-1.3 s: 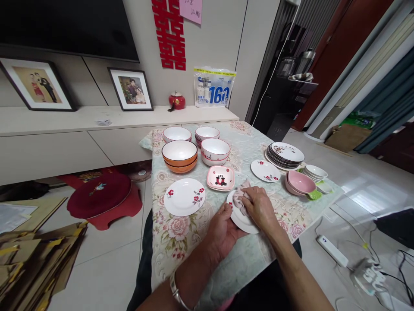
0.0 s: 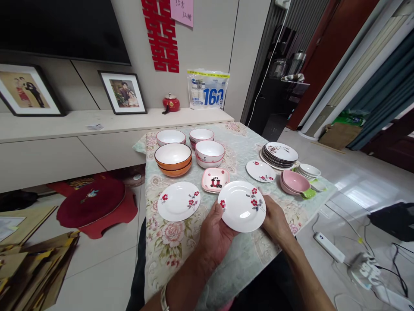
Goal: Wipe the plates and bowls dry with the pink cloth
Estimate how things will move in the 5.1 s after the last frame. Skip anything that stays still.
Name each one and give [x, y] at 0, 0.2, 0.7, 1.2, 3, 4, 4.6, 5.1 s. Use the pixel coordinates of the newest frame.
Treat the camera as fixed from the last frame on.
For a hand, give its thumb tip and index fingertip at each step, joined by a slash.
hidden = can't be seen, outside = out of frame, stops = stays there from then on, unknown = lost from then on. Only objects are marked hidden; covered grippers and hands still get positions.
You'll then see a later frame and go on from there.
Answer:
small white plate with red flowers: [241, 206] [238, 203] [243, 201] [258, 175] hidden [261, 170] stops
small white plate with red flowers: [179, 201] [179, 201] [179, 201] [179, 201] [179, 201] [181, 203] [216, 228] [246, 211]
pink cloth: [261, 217] [265, 220] [255, 209] [255, 209] [255, 209] [255, 209] [256, 210] [277, 197]
left hand: [221, 202]/[226, 193] [219, 200]/[223, 191] [223, 199]/[228, 187] [237, 210]/[241, 201] [249, 224]/[253, 214] [170, 208]/[158, 190] [209, 227]/[204, 212] [241, 214]/[237, 202]
right hand: [256, 207]/[251, 199] [265, 206]/[262, 197] [258, 207]/[256, 215] [263, 183]/[269, 186] unknown

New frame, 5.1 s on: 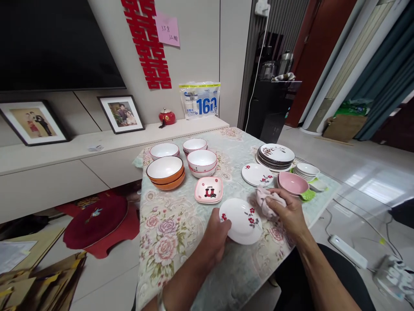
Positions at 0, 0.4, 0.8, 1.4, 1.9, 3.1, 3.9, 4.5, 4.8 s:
small white plate with red flowers: [241, 220] [244, 210] [243, 211] [244, 212] [246, 215] [245, 216] [244, 214] [245, 216] [239, 209]
pink cloth: [269, 203] [252, 203] [240, 206] [241, 201] [242, 201] [234, 205] [241, 200] [243, 200] [244, 197]
left hand: [234, 224]/[231, 211] [245, 218]/[240, 201] [244, 220]/[241, 202] [245, 222]/[242, 200] [242, 222]/[243, 201] [243, 222]/[243, 202] [243, 223]/[242, 200] [243, 223]/[241, 200] [246, 219]/[237, 196]
right hand: [265, 199]/[266, 193] [256, 201]/[251, 196] [238, 206]/[236, 201] [240, 198]/[236, 195] [241, 198]/[238, 194] [234, 203]/[230, 200] [240, 198]/[237, 195] [243, 197]/[240, 194] [245, 196]/[244, 193]

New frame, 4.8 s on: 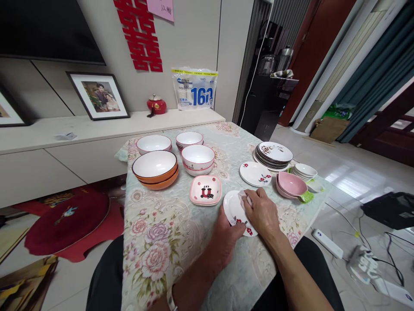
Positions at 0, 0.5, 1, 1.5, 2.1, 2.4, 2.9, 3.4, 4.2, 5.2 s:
small white plate with red flowers: [241, 213] [244, 217] [246, 220] [243, 217] [247, 223] [248, 225] [244, 219] [246, 220] [244, 221] [245, 218]
pink cloth: [246, 200] [248, 200] [246, 202] [243, 204] [248, 201] [240, 206] [241, 205] [244, 207] [236, 208] [249, 204]
left hand: [250, 225]/[238, 198] [248, 232]/[243, 201] [246, 235]/[245, 201] [248, 229]/[240, 201] [247, 235]/[244, 205] [247, 236]/[247, 204] [249, 230]/[243, 203] [248, 233]/[244, 204] [249, 228]/[244, 201] [245, 231]/[243, 201]
right hand: [245, 198]/[243, 194] [247, 197]/[245, 193] [243, 198]/[240, 194] [240, 202]/[237, 198] [245, 199]/[242, 196] [237, 206]/[232, 199] [238, 203]/[234, 198] [240, 203]/[236, 198] [236, 205]/[231, 199] [246, 202]/[244, 198]

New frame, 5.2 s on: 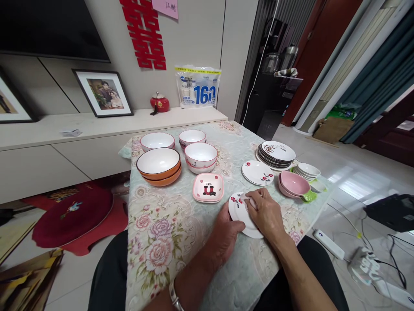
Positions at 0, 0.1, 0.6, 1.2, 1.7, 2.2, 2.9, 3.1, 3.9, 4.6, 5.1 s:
pink cloth: [251, 202] [246, 210] [242, 208] [243, 211] [247, 213] [254, 213] [252, 209] [243, 211] [236, 207] [259, 204] [277, 202]
left hand: [247, 229]/[245, 199] [245, 231]/[245, 199] [244, 232]/[244, 199] [243, 234]/[244, 200] [243, 234]/[244, 200] [243, 232]/[242, 198] [244, 232]/[240, 194] [244, 232]/[242, 194] [243, 211]/[243, 197] [237, 203]/[238, 194] [247, 212]/[244, 196]
right hand: [248, 201]/[246, 196] [242, 208]/[238, 206] [240, 206]/[236, 204] [240, 211]/[235, 210] [241, 211]/[237, 210] [250, 209]/[246, 207] [248, 204]/[247, 203] [238, 208]/[234, 206] [237, 207]/[232, 204] [261, 216]/[251, 202] [264, 202]/[263, 191]

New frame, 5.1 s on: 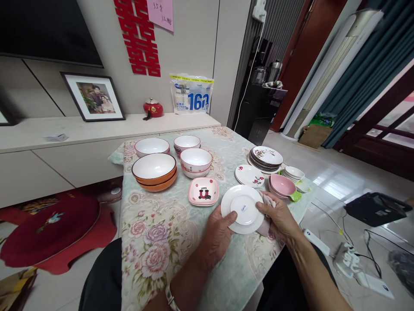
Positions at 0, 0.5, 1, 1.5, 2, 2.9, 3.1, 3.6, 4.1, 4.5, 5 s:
small white plate with red flowers: [243, 209] [238, 215] [239, 216] [238, 216] [240, 221] stops
pink cloth: [267, 202] [236, 197] [245, 198] [243, 199] [225, 203] [240, 202] [224, 206] [237, 196] [233, 197] [235, 215] [242, 210]
left hand: [241, 212]/[238, 198] [241, 215]/[236, 201] [240, 215]/[237, 201] [241, 217]/[236, 200] [244, 230]/[239, 202] [238, 225]/[234, 203] [238, 231]/[237, 205] [239, 228]/[234, 201] [239, 229]/[236, 200] [221, 201]/[236, 201] [224, 207]/[239, 202]
right hand: [256, 203]/[255, 193] [236, 198]/[231, 195] [239, 193]/[236, 196] [241, 195]/[238, 198] [226, 207]/[225, 213] [238, 197]/[236, 201] [225, 209]/[224, 214] [237, 198]/[234, 200] [235, 199]/[231, 203] [232, 231]/[230, 235] [241, 213]/[240, 217]

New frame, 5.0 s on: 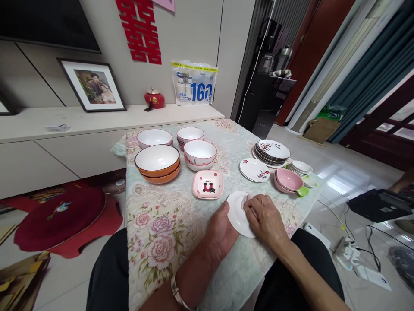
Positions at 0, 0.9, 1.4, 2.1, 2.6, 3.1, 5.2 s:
small white plate with red flowers: [244, 214] [241, 212] [242, 211] [243, 209] [245, 212] [250, 204] [251, 195]
pink cloth: [247, 204] [234, 205] [252, 200] [249, 198] [241, 187] [262, 198] [271, 195]
left hand: [229, 200]/[245, 195] [228, 200]/[242, 197] [227, 199]/[238, 193] [227, 198]/[240, 192] [231, 200]/[241, 193] [238, 200]/[243, 192] [255, 222]/[231, 185]
right hand: [247, 206]/[245, 210] [236, 212]/[231, 213] [251, 204]/[249, 198] [246, 207]/[245, 191] [242, 190]/[237, 183] [260, 184]/[253, 180] [259, 188]/[257, 182]

